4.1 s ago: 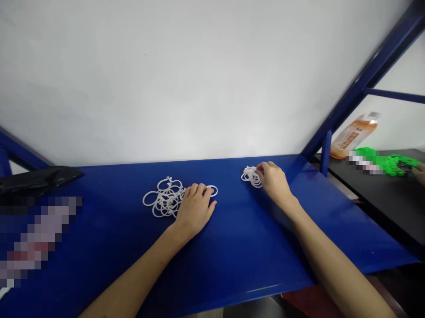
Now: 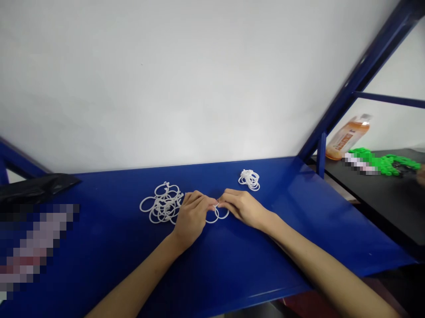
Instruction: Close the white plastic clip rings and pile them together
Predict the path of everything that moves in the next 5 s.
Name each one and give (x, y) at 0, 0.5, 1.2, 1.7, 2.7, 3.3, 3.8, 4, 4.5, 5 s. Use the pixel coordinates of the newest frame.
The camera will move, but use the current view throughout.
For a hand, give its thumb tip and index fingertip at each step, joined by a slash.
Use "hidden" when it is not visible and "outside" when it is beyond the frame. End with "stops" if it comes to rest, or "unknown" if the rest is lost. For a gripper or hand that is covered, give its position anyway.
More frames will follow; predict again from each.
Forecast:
white plastic clip ring: (222, 211) (246, 168) hidden hidden hidden hidden hidden hidden hidden hidden
white plastic clip ring: (211, 215) (211, 215) (212, 215) (211, 201) (223, 216) (239, 181) hidden hidden hidden hidden
left hand: (210, 201)/(215, 208) (221, 212)/(216, 194) (218, 220)/(217, 194) (215, 206)/(213, 187) (209, 206)/(215, 211) (210, 199)/(213, 193) (203, 206)/(207, 199) (192, 208)/(201, 202) (201, 201)/(201, 205) (203, 203)/(202, 206)
right hand: (220, 205)/(219, 209) (250, 166)/(250, 170) (256, 163)/(254, 169) (218, 199)/(220, 201) (224, 206)/(217, 213) (244, 178)/(234, 173) (259, 170)/(257, 171) (258, 172)/(256, 171) (257, 174)/(254, 172) (261, 173)/(257, 174)

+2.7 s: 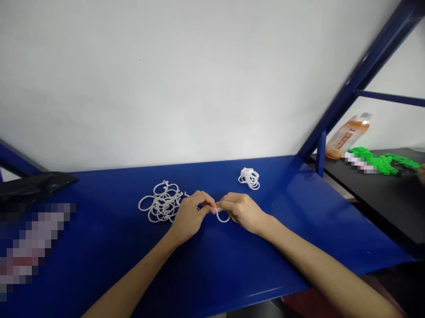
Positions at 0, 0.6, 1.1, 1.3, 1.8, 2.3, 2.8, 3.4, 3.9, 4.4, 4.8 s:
white plastic clip ring: (223, 215) (239, 179) hidden hidden hidden hidden hidden hidden hidden hidden hidden
white plastic clip ring: hidden hidden (197, 211) (194, 214) (201, 209) (203, 211) (203, 211) (204, 210) (215, 204) (218, 203) (218, 213)
left hand: (209, 205)/(214, 210) (210, 198)/(213, 192) (203, 205)/(207, 198) (192, 207)/(200, 201) (200, 200)/(200, 203) (203, 202)/(202, 205) (203, 202)/(202, 205) (203, 200)/(202, 204) (213, 199)/(212, 193) (210, 197)/(212, 197) (207, 199)/(214, 199)
right hand: (224, 205)/(216, 212) (244, 177)/(234, 171) (259, 169)/(257, 169) (258, 171)/(256, 170) (257, 173)/(254, 171) (261, 171)/(257, 172) (258, 172)/(258, 173) (263, 171)/(262, 167) (217, 199)/(216, 195) (217, 198)/(213, 201) (216, 208)/(212, 210)

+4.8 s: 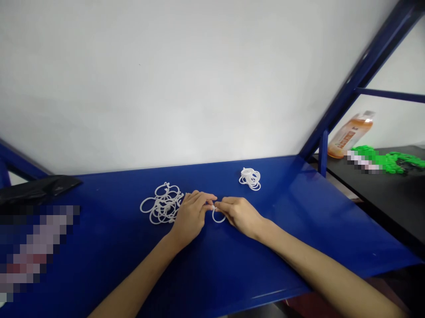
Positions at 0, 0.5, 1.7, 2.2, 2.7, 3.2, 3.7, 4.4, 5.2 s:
white plastic clip ring: (219, 215) (248, 168) hidden hidden hidden hidden hidden hidden hidden
white plastic clip ring: hidden hidden (212, 202) (216, 202) (210, 204) (215, 211) (217, 216) (247, 175) hidden
white plastic clip ring: hidden hidden hidden hidden hidden hidden hidden (201, 207) (217, 202)
left hand: (208, 201)/(215, 200) (200, 199)/(196, 195) (214, 208)/(213, 195) (209, 205)/(210, 201) (208, 193)/(211, 191) (213, 199)/(212, 199) (210, 203)/(213, 205) (195, 201)/(202, 194) (214, 202)/(209, 199)
right hand: (217, 209)/(213, 212) (251, 165)/(250, 163) (238, 177)/(234, 176) (217, 213)/(215, 211) (214, 214)/(213, 212) (219, 202)/(218, 205) (220, 209)/(217, 214) (248, 178)/(245, 179) (218, 205)/(218, 197)

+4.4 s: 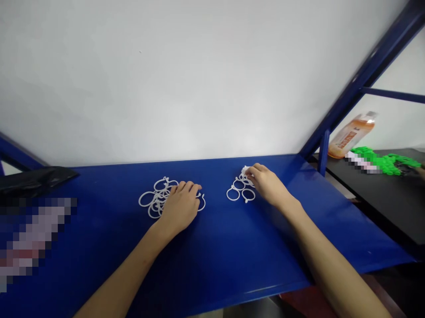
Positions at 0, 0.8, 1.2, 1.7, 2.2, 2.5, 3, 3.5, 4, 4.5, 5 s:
white plastic clip ring: (200, 202) (216, 198) (217, 206) (218, 204) (249, 175) (249, 175) hidden hidden hidden hidden hidden
white plastic clip ring: hidden hidden hidden hidden hidden (216, 203) (217, 208) (218, 207) (221, 206) (250, 166) (243, 171)
left hand: (194, 196)/(201, 189) (214, 197)/(209, 194) (214, 200)/(212, 200) (214, 199)/(212, 200) (215, 204)/(215, 202) (209, 199)/(216, 197) (212, 201)/(214, 202) (213, 195)/(216, 199) (214, 197)/(214, 196) (197, 190)/(192, 185) (208, 197)/(213, 184)
right hand: (248, 175)/(245, 176) (218, 200)/(218, 192) (218, 199)/(217, 202) (219, 201)/(216, 200) (246, 171)/(245, 172) (245, 170)/(244, 171) (218, 201)/(219, 200) (218, 198)/(218, 203) (221, 198)/(216, 201) (256, 163)/(255, 164) (251, 164)/(251, 168)

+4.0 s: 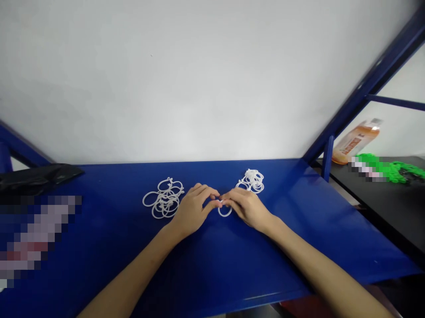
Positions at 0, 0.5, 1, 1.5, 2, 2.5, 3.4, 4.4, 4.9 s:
white plastic clip ring: (225, 208) (254, 169) (247, 174) hidden hidden hidden hidden hidden hidden
white plastic clip ring: hidden hidden (207, 197) (209, 196) (220, 202) (223, 214) (249, 180) hidden hidden
white plastic clip ring: hidden hidden hidden hidden hidden (206, 189) (213, 188) (221, 209) (223, 215)
left hand: (218, 199)/(218, 198) (200, 191)/(196, 187) (211, 199)/(217, 187) (212, 201)/(212, 187) (223, 209)/(220, 192) (214, 199)/(216, 208) (214, 193)/(210, 179) (215, 194)/(216, 199) (217, 198)/(218, 202)
right hand: (225, 201)/(220, 203) (260, 167)/(258, 167) (255, 168)/(254, 171) (243, 176)/(242, 177) (223, 196)/(220, 196) (223, 207)/(219, 211) (243, 177)/(240, 173) (222, 203)/(218, 203) (221, 208)/(219, 211)

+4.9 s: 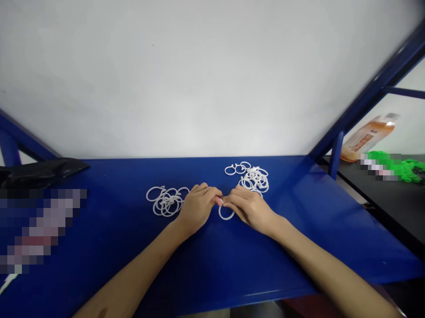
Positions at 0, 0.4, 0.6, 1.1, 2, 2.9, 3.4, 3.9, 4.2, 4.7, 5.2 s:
white plastic clip ring: (226, 211) (257, 172) hidden hidden hidden hidden hidden hidden hidden hidden hidden
white plastic clip ring: (183, 193) (194, 191) (198, 190) (215, 193) (228, 195) (228, 197) (226, 209) (253, 172) hidden hidden hidden
bunch of white clip rings: (167, 202) (167, 202) (167, 202) (167, 202) (167, 202) (167, 202) (167, 202) (191, 191) (206, 182) (206, 185) (198, 182)
left hand: (221, 194)/(222, 198) (210, 192)/(206, 189) (222, 203)/(224, 198) (202, 187)/(215, 182) (223, 192)/(223, 180) (221, 193)/(221, 187) (219, 194)/(219, 199) (225, 208)/(224, 202) (220, 203)/(221, 188) (212, 190)/(218, 181) (204, 187)/(211, 180)
right hand: (225, 204)/(223, 207) (253, 171)/(249, 165) (246, 175)/(242, 167) (226, 197)/(221, 191) (227, 191)/(224, 194) (227, 191)/(226, 190) (225, 201)/(223, 205) (252, 171)/(249, 161) (235, 185)/(230, 176) (225, 201)/(213, 194) (222, 204)/(216, 202)

